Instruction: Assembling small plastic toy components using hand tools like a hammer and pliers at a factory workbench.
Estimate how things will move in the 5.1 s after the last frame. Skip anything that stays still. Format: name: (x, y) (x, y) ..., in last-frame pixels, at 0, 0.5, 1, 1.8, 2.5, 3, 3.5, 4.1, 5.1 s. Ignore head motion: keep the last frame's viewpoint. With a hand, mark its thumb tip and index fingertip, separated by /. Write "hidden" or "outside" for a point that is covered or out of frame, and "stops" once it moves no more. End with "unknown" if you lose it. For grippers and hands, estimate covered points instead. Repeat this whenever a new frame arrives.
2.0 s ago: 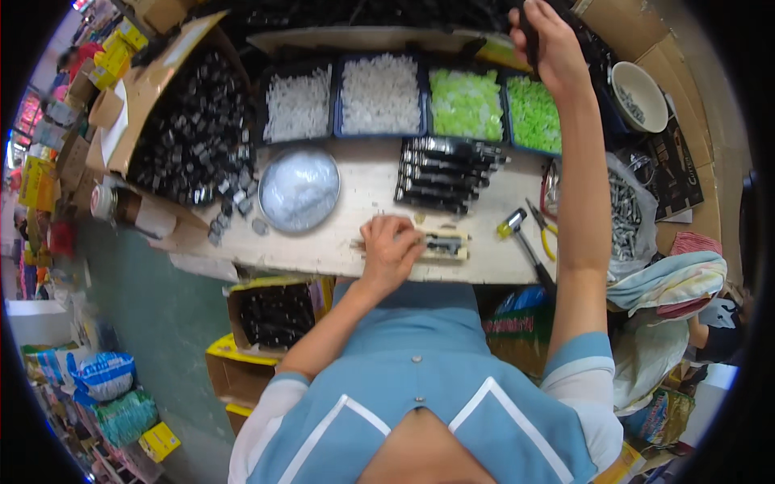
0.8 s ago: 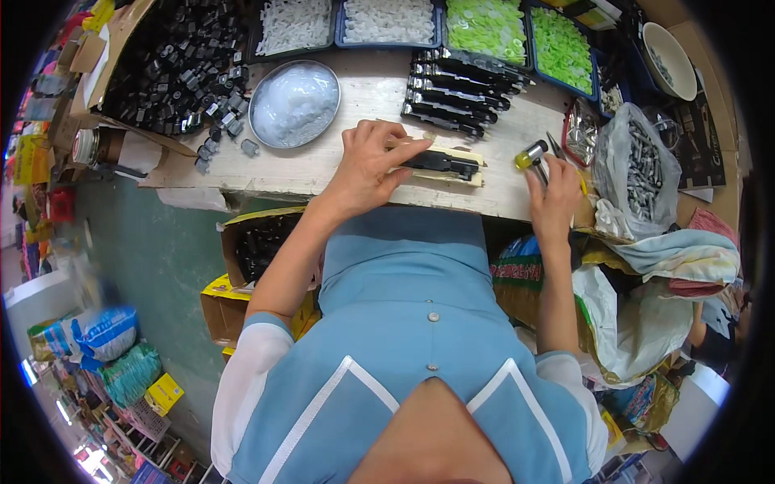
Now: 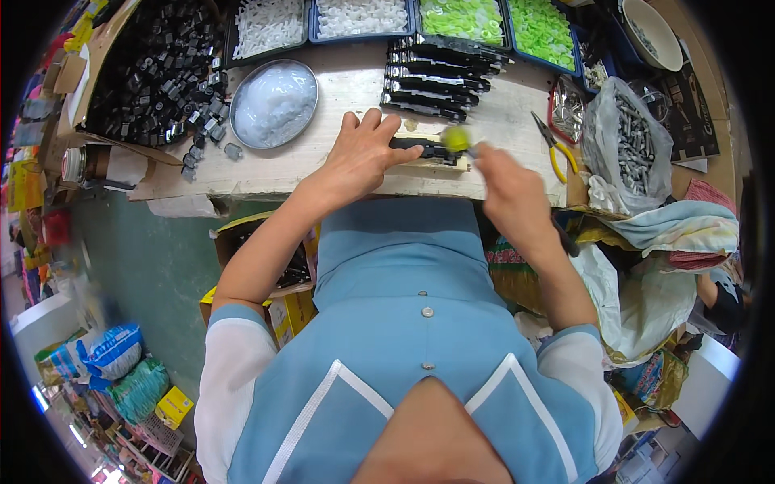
small hammer with yellow tip: (496, 172) (493, 175) (451, 149) (475, 146) (522, 162) stops
yellow-handled pliers: (553, 144) (553, 144) (553, 144) (553, 144) (550, 142) (579, 152) (450, 182) (441, 184) (414, 211)
black plastic toy handle: (415, 148) (413, 149) (404, 147) (420, 150) (380, 151) (385, 188) (384, 175) (385, 175) (350, 247)
left hand: (372, 156)/(417, 151) (378, 154)/(412, 135) (380, 156)/(393, 116) (410, 178)/(424, 159) (380, 119)/(386, 103) (399, 153)/(408, 140) (404, 167)/(406, 151) (400, 172)/(396, 156) (359, 208)/(377, 215)
right hand: (479, 163)/(485, 157) (469, 162)/(476, 160) (429, 133)/(439, 135) (443, 127)/(446, 119) (554, 158)/(559, 147) (560, 159)/(563, 155) (450, 195)/(448, 185) (436, 199)/(440, 179) (417, 224)/(424, 214)

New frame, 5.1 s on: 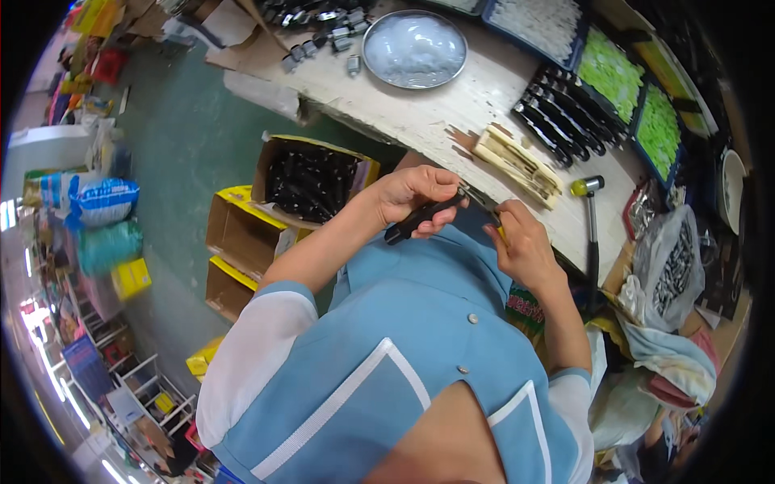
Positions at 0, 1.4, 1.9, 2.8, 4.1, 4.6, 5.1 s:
yellow-handled pliers: (495, 217) (569, 183) (554, 190) (563, 199) (544, 187) (489, 189) (559, 196)
black plastic toy handle: hidden (511, 130) (506, 150) hidden hidden hidden hidden
black plastic toy handle: hidden hidden hidden hidden (494, 145) (401, 192) hidden
left hand: (450, 186)/(460, 202) (526, 134)/(528, 120) (524, 159)/(525, 149) (535, 129)/(538, 108) (512, 153)/(512, 143) (427, 173)/(435, 184) (571, 114)/(580, 94)
right hand: (486, 230)/(498, 225) (545, 190)/(552, 184) (532, 198)/(542, 198) (539, 211)/(546, 211) (523, 196)/(533, 197) (474, 205)/(490, 201) (532, 207)/(542, 206)

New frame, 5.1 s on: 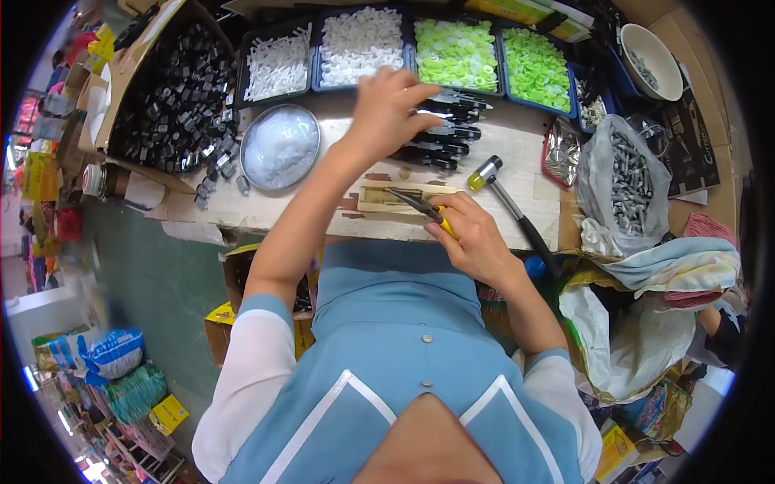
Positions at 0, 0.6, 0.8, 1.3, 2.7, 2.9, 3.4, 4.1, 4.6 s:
yellow-handled pliers: (436, 215) (439, 182) (427, 190) (426, 201) (466, 205) (492, 207) (454, 167) (419, 206) (408, 200)
black plastic toy handle: hidden hidden hidden hidden hidden hidden (337, 160) (356, 199) (350, 204)
left hand: (432, 122)/(431, 98) (372, 154)/(377, 140) (383, 180)/(382, 167) (386, 190)/(383, 174) (453, 136)/(452, 129) (467, 132)/(464, 125) (328, 120)/(330, 102) (371, 198)/(374, 177) (365, 196)/(362, 181)
right hand: (431, 230)/(442, 223) (433, 194)/(440, 184) (419, 202)/(426, 188) (418, 214)/(429, 208) (464, 220)/(465, 204) (484, 209)/(478, 195) (440, 169)/(434, 166) (413, 219)/(417, 206) (407, 215)/(413, 208)

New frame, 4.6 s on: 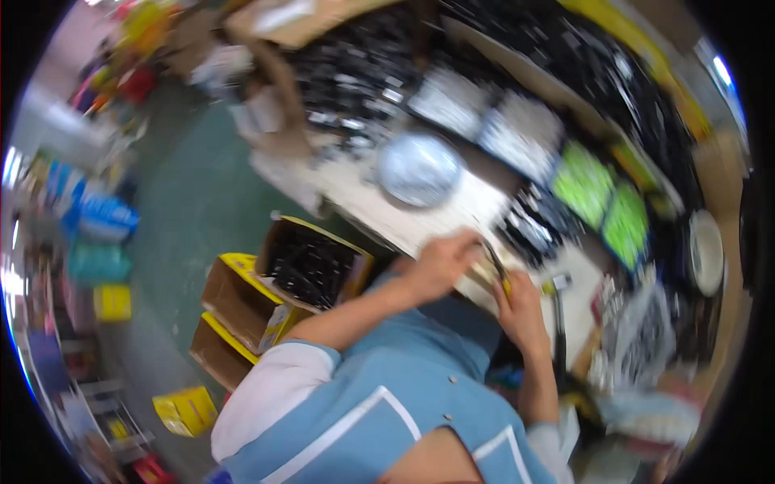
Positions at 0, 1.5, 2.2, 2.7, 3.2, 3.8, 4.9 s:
yellow-handled pliers: (503, 276) (493, 303) (509, 306) (539, 298) (517, 272) (497, 291) (541, 295)
black plastic toy handle: (463, 252) (353, 244) hidden hidden hidden hidden hidden
black plastic toy handle: hidden hidden hidden (535, 186) (481, 240) (441, 282) hidden
left hand: (480, 254)/(482, 240) (369, 241)/(361, 228) (508, 239)/(514, 226) (538, 202)/(546, 186) (495, 244)/(499, 233) (470, 260)/(476, 271) (548, 197)/(552, 183)
right hand: (496, 286)/(501, 284) (483, 308)/(491, 299) (499, 315)/(511, 314) (531, 303)/(538, 298) (509, 279)/(517, 271) (489, 303)/(501, 302) (532, 301)/(539, 301)

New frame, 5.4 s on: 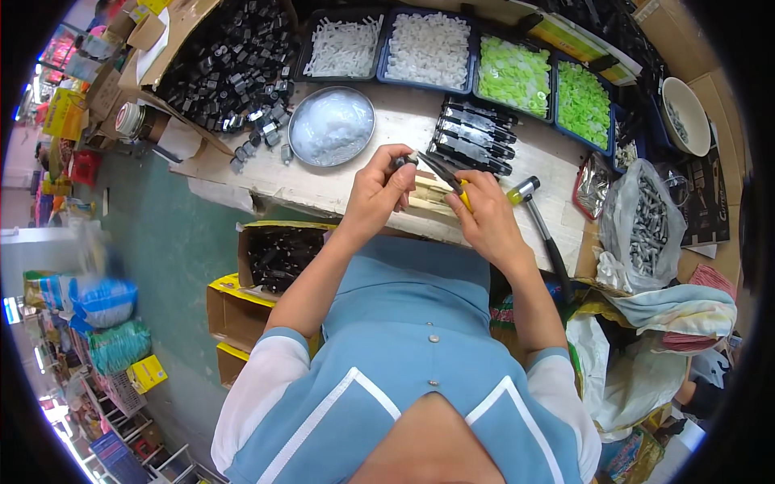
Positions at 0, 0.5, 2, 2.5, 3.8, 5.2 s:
yellow-handled pliers: (458, 188) (454, 201) (492, 197) (455, 197) (501, 214) (450, 223)
black plastic toy handle: hidden hidden (403, 156) (397, 183) hidden hidden
black plastic toy handle: hidden hidden hidden hidden (468, 162) (370, 238)
left hand: (411, 167)/(412, 155) (417, 182)/(411, 171) (407, 136)/(409, 112) (416, 182)/(414, 169) (474, 175)/(473, 168) (402, 203)/(413, 208)
right hand: (452, 199)/(460, 190) (446, 214)/(458, 210) (483, 205)/(489, 198) (447, 208)/(457, 204) (493, 224)/(501, 218) (445, 236)/(460, 236)

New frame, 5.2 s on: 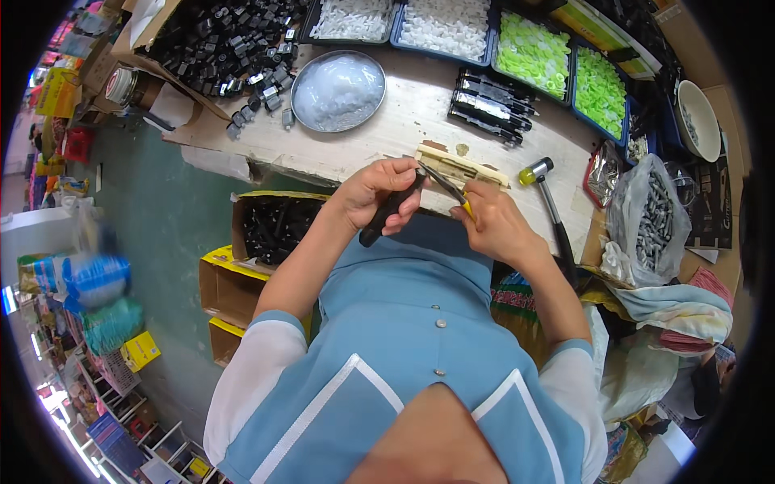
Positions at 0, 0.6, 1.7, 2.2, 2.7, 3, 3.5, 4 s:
yellow-handled pliers: (461, 198) (456, 192) (460, 192) (507, 192) (508, 177) (476, 169) (464, 173) (450, 208)
black plastic toy handle: (390, 208) (417, 163) (351, 226) (240, 246) hidden hidden hidden hidden
black plastic toy handle: hidden hidden hidden hidden (424, 109) (406, 148) (405, 156) (370, 236)
left hand: (415, 174)/(424, 180) (428, 163)/(425, 148) (366, 196)/(374, 201) (483, 134)/(487, 117) (432, 87)/(434, 67) (425, 147)/(427, 131) (426, 157)/(425, 141) (392, 199)/(408, 209)
right hand: (456, 212)/(471, 212) (451, 205)/(460, 202) (455, 208)/(466, 203) (502, 203)/(509, 200) (500, 187)/(506, 182) (468, 178)/(474, 169) (460, 186)/(468, 178) (449, 223)/(456, 213)

